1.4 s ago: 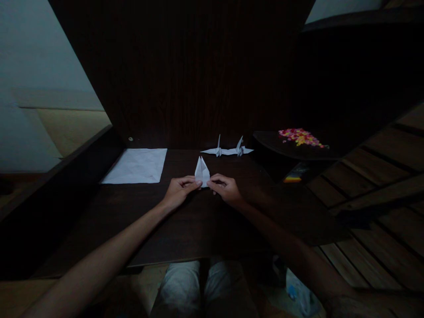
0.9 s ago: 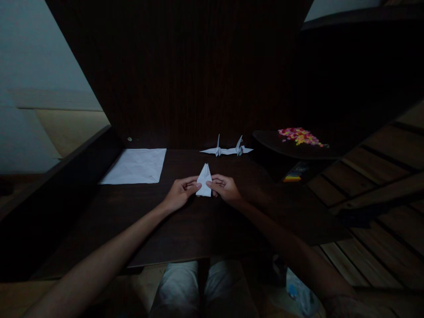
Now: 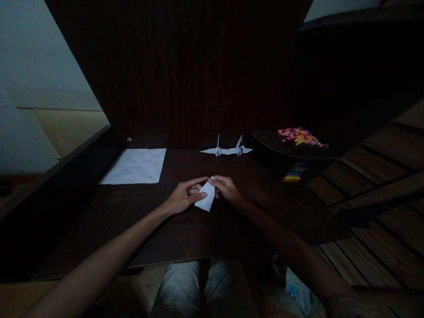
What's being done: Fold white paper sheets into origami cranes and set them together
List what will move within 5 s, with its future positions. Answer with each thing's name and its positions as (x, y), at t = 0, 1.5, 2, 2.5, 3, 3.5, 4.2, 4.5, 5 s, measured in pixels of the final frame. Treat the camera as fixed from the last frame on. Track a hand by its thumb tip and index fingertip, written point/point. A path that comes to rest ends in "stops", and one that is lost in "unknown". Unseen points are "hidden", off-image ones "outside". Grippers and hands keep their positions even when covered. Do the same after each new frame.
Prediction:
white paper origami crane: (206, 195) (199, 185) (201, 190) (200, 196) (206, 177) (204, 178) (202, 173) (203, 173) (202, 188)
left hand: (207, 196)/(208, 180) (202, 184)/(202, 182) (201, 182)/(202, 187) (198, 180)/(197, 187) (203, 188)/(198, 173) (202, 190)/(197, 173) (200, 185)/(195, 177) (198, 183)/(198, 183) (201, 187)/(195, 177)
right hand: (209, 180)/(210, 188) (203, 197)/(207, 202) (204, 194)/(209, 200) (204, 196)/(208, 202) (208, 181)/(212, 189) (206, 185)/(209, 188) (208, 183)/(210, 174) (212, 176)/(210, 179) (206, 188)/(209, 177)

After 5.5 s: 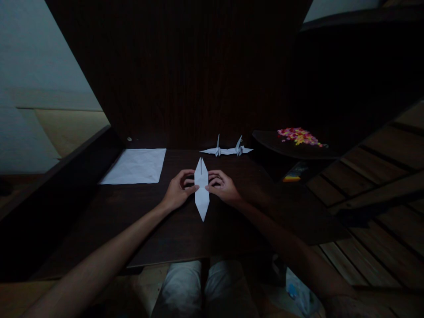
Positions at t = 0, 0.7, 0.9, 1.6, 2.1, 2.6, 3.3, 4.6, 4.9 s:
white paper origami crane: (202, 188) (201, 189) (201, 190) (201, 189) (200, 189) (202, 187) (204, 178) stops
left hand: (200, 187)/(195, 174) (199, 188)/(199, 180) (199, 188)/(198, 183) (197, 190)/(200, 188) (197, 187)/(198, 187) (196, 190)/(200, 178) (199, 183)/(192, 168) (202, 190)/(205, 185) (199, 186)/(201, 178)
right hand: (206, 188)/(209, 176) (206, 188)/(209, 185) (206, 188)/(209, 185) (206, 189)/(206, 189) (206, 189)/(205, 189) (208, 184)/(210, 181) (205, 191)/(205, 185) (206, 184)/(208, 188) (206, 186)/(209, 186)

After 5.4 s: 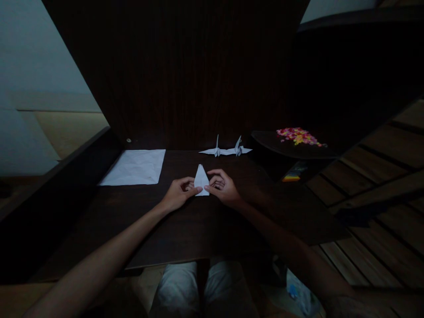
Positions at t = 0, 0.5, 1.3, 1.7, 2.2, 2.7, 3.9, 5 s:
left hand: (203, 190)/(201, 184) (201, 188)/(199, 176) (197, 186)/(200, 185) (202, 189)/(190, 183) (202, 191)/(189, 181) (200, 186)/(201, 185) (199, 185)/(197, 171) (198, 186)/(200, 181)
right hand: (205, 188)/(208, 177) (204, 191)/(205, 173) (209, 183)/(206, 183) (206, 188)/(214, 181) (205, 188)/(211, 180) (208, 186)/(205, 184) (206, 187)/(209, 172) (212, 180)/(207, 181)

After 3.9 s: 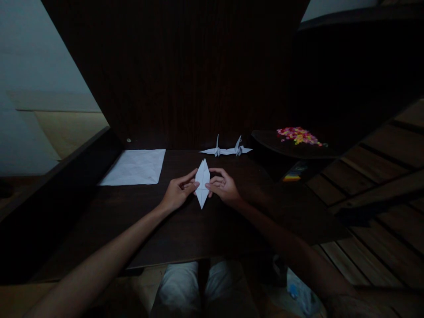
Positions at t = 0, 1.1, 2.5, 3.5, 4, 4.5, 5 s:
white paper origami crane: (203, 184) (205, 181) (202, 187) (198, 189) (192, 181) (201, 187) (202, 188)
left hand: (200, 185)/(197, 170) (199, 185)/(200, 181) (203, 189)/(199, 191) (204, 191)/(201, 193) (199, 181)/(196, 183) (203, 191)/(203, 187) (202, 192)/(203, 188)
right hand: (207, 187)/(209, 172) (212, 180)/(207, 181) (206, 185)/(209, 190) (200, 208)/(206, 209) (201, 202)/(205, 207) (205, 187)/(208, 194) (206, 191)/(208, 192)

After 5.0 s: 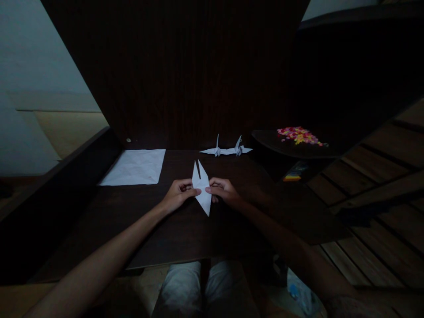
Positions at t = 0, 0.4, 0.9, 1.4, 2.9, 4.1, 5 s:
white paper origami crane: (202, 188) (198, 193) (197, 197) (197, 202) (198, 199) stops
left hand: (202, 192)/(203, 188) (198, 193)/(202, 189) (197, 196)/(206, 191) (206, 200)/(206, 201) (207, 196)/(205, 197) (207, 196)/(204, 199) (206, 193)/(205, 194)
right hand: (206, 191)/(208, 192) (210, 183)/(208, 191) (210, 188)/(206, 179) (212, 192)/(209, 185) (208, 187)/(209, 180) (205, 187)/(207, 191) (207, 182)/(207, 188)

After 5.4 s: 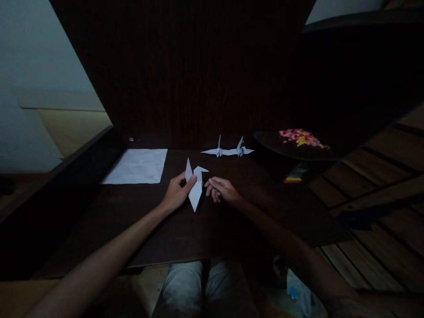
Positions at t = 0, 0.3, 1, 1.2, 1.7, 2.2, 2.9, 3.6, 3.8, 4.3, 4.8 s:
white paper origami crane: (195, 185) (198, 190) (202, 186) (203, 187) (204, 185) (205, 188) stops
left hand: (197, 178)/(197, 182) (202, 183)/(203, 184) (201, 183)/(196, 172) (203, 185)/(197, 176) (204, 188)/(200, 177) (206, 192)/(205, 184) (206, 192)/(205, 183) stops
right hand: (208, 180)/(206, 187) (209, 181)/(207, 180) (209, 183)/(207, 181) (210, 184)/(209, 181) (208, 189)/(207, 184) (208, 190)/(204, 184) (208, 187)/(206, 184) (208, 187)/(207, 183) (209, 186)/(208, 182) stops

